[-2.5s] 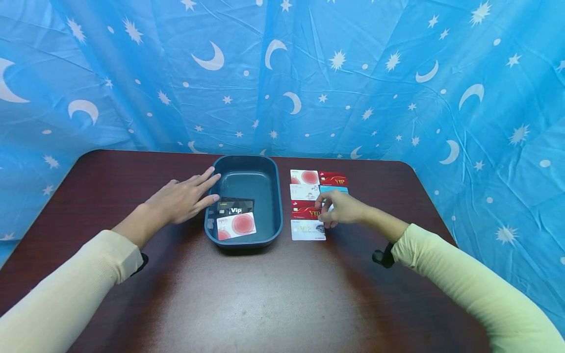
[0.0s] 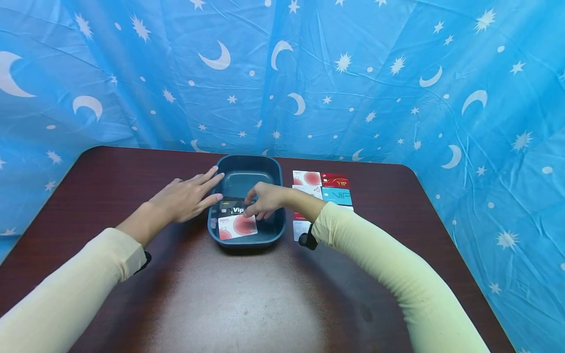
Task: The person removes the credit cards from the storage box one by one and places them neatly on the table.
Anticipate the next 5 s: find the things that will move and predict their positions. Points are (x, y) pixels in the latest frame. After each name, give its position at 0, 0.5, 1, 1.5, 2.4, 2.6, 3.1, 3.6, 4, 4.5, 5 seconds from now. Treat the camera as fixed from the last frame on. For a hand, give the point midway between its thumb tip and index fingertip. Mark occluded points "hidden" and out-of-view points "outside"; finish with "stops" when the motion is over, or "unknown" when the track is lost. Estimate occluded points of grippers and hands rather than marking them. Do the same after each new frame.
white card with red circles: (237, 227) (237, 227) (236, 226) (237, 222) (278, 194) (291, 194) (322, 196) (339, 214) (347, 225) (351, 232) (351, 234)
right hand: (237, 210) (234, 209) (237, 212) (239, 209) (280, 183) (293, 182) (323, 187) (339, 205) (346, 217) (351, 224) (350, 227)

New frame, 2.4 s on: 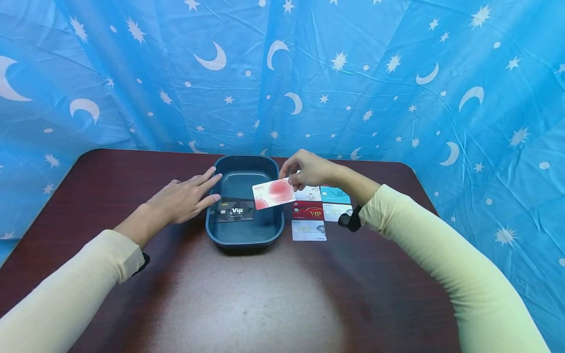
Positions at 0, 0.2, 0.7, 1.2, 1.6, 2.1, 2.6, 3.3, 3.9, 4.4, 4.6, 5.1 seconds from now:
white card with red circles: (274, 193) (286, 193) (317, 195) (334, 213) (343, 224) (347, 230) (346, 232) (340, 235) stops
right hand: (277, 183) (290, 182) (320, 187) (337, 204) (344, 216) (349, 222) (348, 225) (344, 214) (311, 172) (276, 171) (265, 177) (253, 184)

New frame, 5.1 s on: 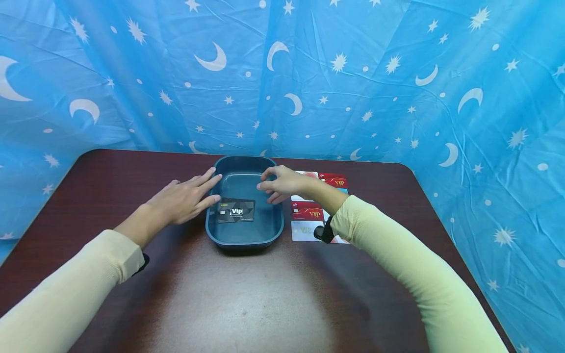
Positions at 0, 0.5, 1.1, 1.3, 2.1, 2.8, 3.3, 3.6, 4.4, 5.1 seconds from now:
black card with white Vip lettering: (236, 211) (236, 211) (236, 211) (236, 211) (234, 211) (234, 209) (234, 207) (232, 209) (242, 208) (269, 210)
right hand: (252, 185) (242, 190) (235, 196) (234, 197) (232, 195) (233, 192) (233, 192) (234, 197) (247, 197) (276, 200)

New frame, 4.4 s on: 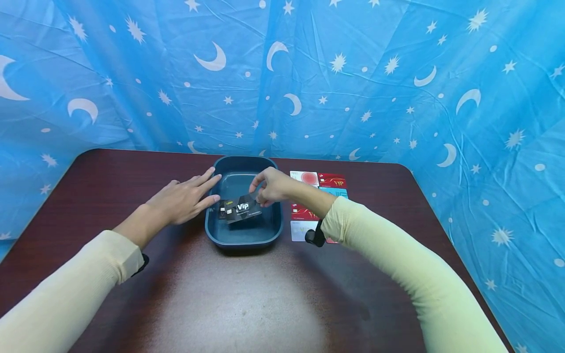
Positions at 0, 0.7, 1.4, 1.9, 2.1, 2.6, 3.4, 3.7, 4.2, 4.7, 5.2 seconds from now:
black card with white Vip lettering: (242, 208) (269, 210) (293, 237) (305, 250) (308, 251) stops
right hand: (247, 197) (275, 200) (299, 227) (311, 241) (314, 242) (319, 245) (318, 246) (317, 246) (316, 238) (298, 194) (269, 184)

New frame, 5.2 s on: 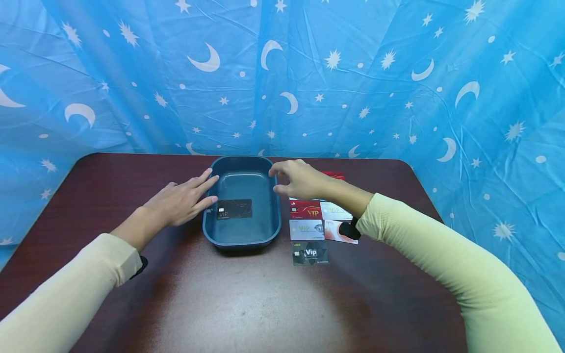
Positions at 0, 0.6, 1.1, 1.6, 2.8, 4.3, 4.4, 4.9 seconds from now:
black card with gold VIP lettering: (235, 208) (235, 208) (235, 208) (235, 208) (233, 209) (231, 212) (230, 213) (248, 216)
right hand: (265, 183) (241, 183) (237, 188) (235, 191) (230, 189) (230, 201) (230, 200) (246, 203)

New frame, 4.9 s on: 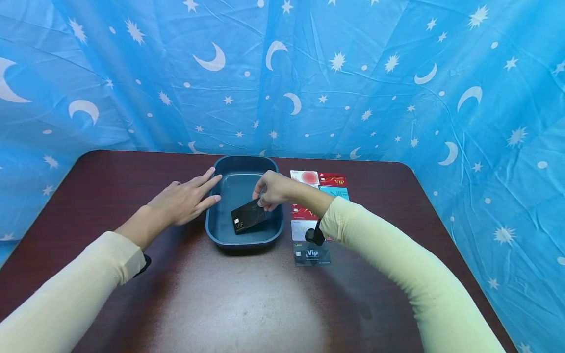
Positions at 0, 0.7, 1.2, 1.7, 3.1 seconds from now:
black card with gold VIP lettering: (251, 216) (271, 217) (298, 220) (328, 236) (351, 255)
right hand: (249, 203) (277, 204) (304, 209) (335, 227) (358, 247)

